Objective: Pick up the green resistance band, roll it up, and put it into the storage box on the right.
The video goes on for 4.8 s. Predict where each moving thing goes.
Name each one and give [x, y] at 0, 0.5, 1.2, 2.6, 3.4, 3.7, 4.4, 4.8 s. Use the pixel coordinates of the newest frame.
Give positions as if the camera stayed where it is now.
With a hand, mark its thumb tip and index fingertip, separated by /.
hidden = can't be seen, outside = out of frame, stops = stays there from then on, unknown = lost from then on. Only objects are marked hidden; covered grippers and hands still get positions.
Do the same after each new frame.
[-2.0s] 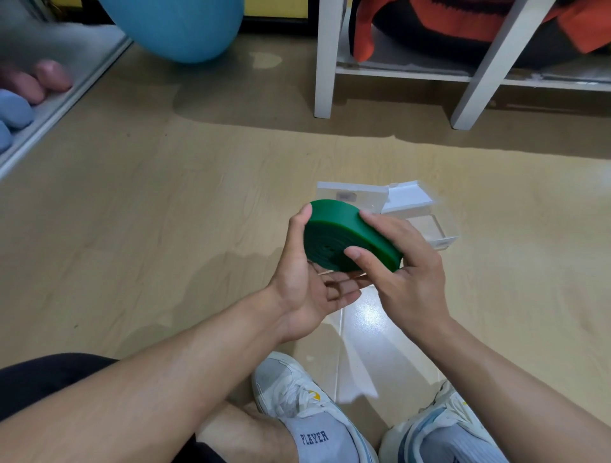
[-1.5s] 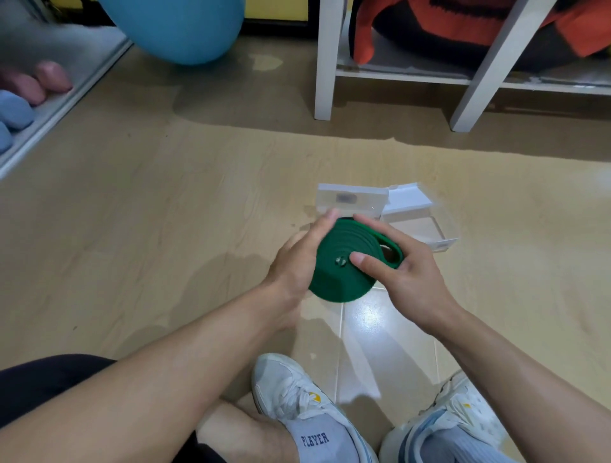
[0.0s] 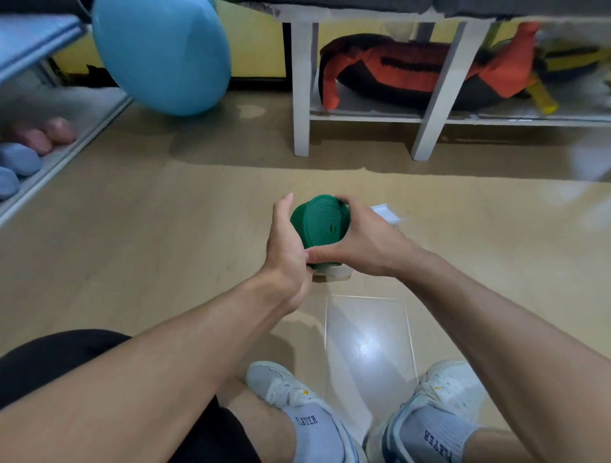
green rolled resistance band: [322, 227] [418, 193] [403, 205] [393, 226] [394, 225] [397, 233] stops
clear storage box with white patterned lid: [386, 215] [386, 215] [380, 227] [396, 247] stops
left hand: [292, 197]/[329, 218] [390, 186]/[400, 209] [376, 261]/[372, 255] [380, 278]/[370, 278] [375, 280]/[365, 285] [375, 280]/[366, 283] [375, 277]/[366, 281] [382, 280]/[371, 287]
right hand: [300, 255]/[332, 199] [397, 227]/[400, 166] [401, 267]/[393, 227] [396, 283]/[385, 248] [389, 278]/[389, 253] [407, 270]/[418, 259] [406, 277]/[415, 257] [402, 270]/[410, 257]

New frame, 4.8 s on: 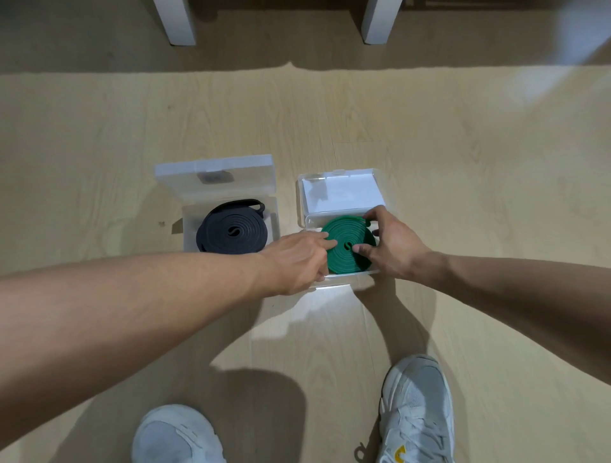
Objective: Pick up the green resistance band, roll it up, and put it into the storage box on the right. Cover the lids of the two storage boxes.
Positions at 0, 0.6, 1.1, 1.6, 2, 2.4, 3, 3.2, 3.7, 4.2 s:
clear storage box with white patterned lid: [344, 225] [349, 227] [353, 228] [352, 219] [348, 233] [348, 234] [333, 217] [320, 217] stops
translucent storage box with frosted lid: [226, 208] [226, 208] [226, 208] [226, 208] [226, 208] [226, 208] [226, 208] [226, 208] [233, 229] [235, 229]
left hand: [325, 268]/[310, 278] [330, 270]/[323, 271] [326, 273]/[328, 267] [317, 261]/[323, 245] [313, 274]/[327, 226] [299, 282]/[318, 228] [282, 212]/[286, 157] [237, 176]/[208, 128] [229, 287]/[214, 239] [229, 264]/[217, 216]
right hand: [354, 245]/[364, 220] [358, 241]/[363, 236] [386, 197]/[404, 188] [405, 148]/[389, 176] [352, 244]/[343, 222] [354, 245]/[340, 224] [336, 205]/[336, 192] [295, 179]/[292, 133] [253, 265]/[247, 216] [248, 265]/[242, 216]

